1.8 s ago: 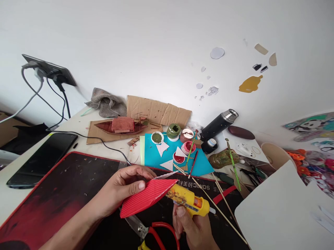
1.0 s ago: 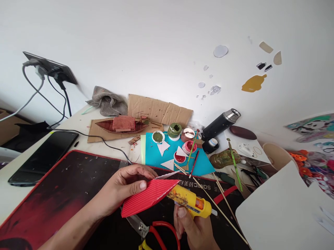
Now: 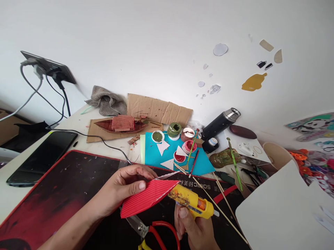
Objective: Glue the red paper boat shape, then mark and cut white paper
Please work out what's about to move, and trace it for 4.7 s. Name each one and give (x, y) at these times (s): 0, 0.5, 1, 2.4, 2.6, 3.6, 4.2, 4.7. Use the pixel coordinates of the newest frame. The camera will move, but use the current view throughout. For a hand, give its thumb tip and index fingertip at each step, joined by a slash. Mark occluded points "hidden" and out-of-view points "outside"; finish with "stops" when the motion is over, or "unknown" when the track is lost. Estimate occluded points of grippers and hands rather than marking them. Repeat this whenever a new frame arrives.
yellow hot glue gun: (193, 201) (194, 200) (196, 200) (199, 198) (200, 198) (203, 197) (205, 195) (206, 195)
right hand: (179, 207)/(180, 237) (181, 207)/(181, 235) (183, 206)/(181, 235) (186, 204)/(183, 234) (187, 203)/(184, 233) (191, 200)/(187, 231) (194, 199)/(189, 229) (195, 198)/(190, 228)

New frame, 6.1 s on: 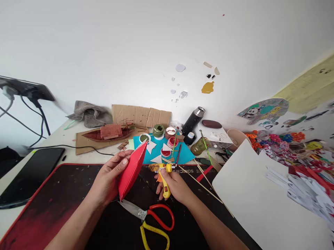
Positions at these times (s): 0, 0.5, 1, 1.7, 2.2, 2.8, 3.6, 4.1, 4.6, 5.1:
red corrugated paper boat: (133, 170) (137, 171) (151, 182) (149, 193) (152, 193) (152, 196) stops
left hand: (130, 158)/(129, 153) (135, 161)/(134, 155) (150, 171)/(148, 162) (149, 168)/(151, 166) (154, 171)/(150, 172) (156, 172)/(151, 173) (156, 174)/(151, 174) (155, 174)/(149, 175) (154, 173)/(152, 168) (153, 173)/(152, 166)
right hand: (161, 166)/(155, 179) (165, 175)/(170, 185) (164, 161)/(159, 166) (159, 170)/(157, 175) (159, 171)/(156, 175) (157, 172)/(157, 178) (155, 174)/(157, 181) stops

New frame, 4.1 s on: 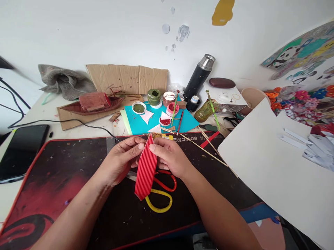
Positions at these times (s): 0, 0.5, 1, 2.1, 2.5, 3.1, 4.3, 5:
left hand: (147, 145)/(143, 146) (146, 144)/(145, 139) (146, 143)/(146, 136) (146, 143)/(147, 136) (145, 143)/(147, 137) (144, 139)/(145, 142) (148, 145)/(143, 148) (146, 144)/(141, 146)
right hand: (146, 145)/(153, 152) (146, 145)/(154, 152) (146, 145)/(153, 152) (147, 145)/(153, 152) (146, 144)/(152, 151) (146, 144)/(151, 150) (147, 143)/(154, 150) (152, 136)/(156, 151)

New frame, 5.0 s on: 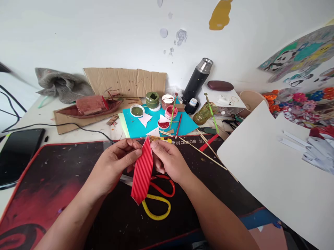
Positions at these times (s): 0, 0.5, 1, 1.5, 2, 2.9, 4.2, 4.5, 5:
left hand: (144, 149)/(138, 151) (145, 150)/(142, 148) (144, 152)/(146, 142) (146, 151)/(147, 142) (146, 151)/(147, 143) (146, 154)/(146, 143) (143, 150)/(144, 144) (145, 149)/(145, 139) (148, 149)/(142, 151)

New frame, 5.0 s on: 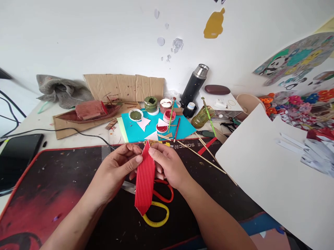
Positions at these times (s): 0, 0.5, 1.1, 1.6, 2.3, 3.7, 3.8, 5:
right hand: (147, 148)/(149, 156) (146, 148)/(150, 158) (145, 150)/(150, 157) (144, 150)/(150, 158) (143, 152)/(148, 159) (141, 155)/(146, 159) (140, 157)/(146, 160) (139, 158)/(145, 160)

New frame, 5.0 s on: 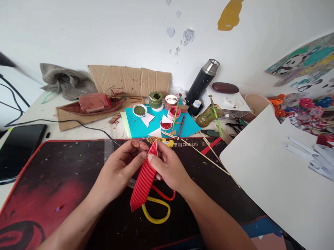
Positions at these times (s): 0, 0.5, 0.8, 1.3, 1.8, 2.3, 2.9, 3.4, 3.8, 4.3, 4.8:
red corrugated paper boat: (144, 178) (144, 178) (144, 178) (144, 178) (144, 179) (143, 182) (144, 171) (138, 169) (138, 175) (138, 177) (138, 178)
left hand: (149, 150)/(148, 152) (148, 151)/(147, 153) (147, 152)/(147, 153) (146, 152)/(148, 152) (148, 151)/(149, 152) (149, 149)/(148, 151) (150, 150)/(147, 151) (145, 148)/(142, 150) (147, 151)/(144, 154) stops
right hand: (143, 154)/(149, 157) (143, 155)/(148, 156) (143, 156)/(149, 157) (143, 156)/(148, 157) (145, 155)/(149, 158) (145, 154)/(149, 157) (150, 146)/(153, 151) (163, 137)/(161, 144) (163, 138)/(164, 145) (164, 138)/(167, 147) (169, 134)/(168, 143)

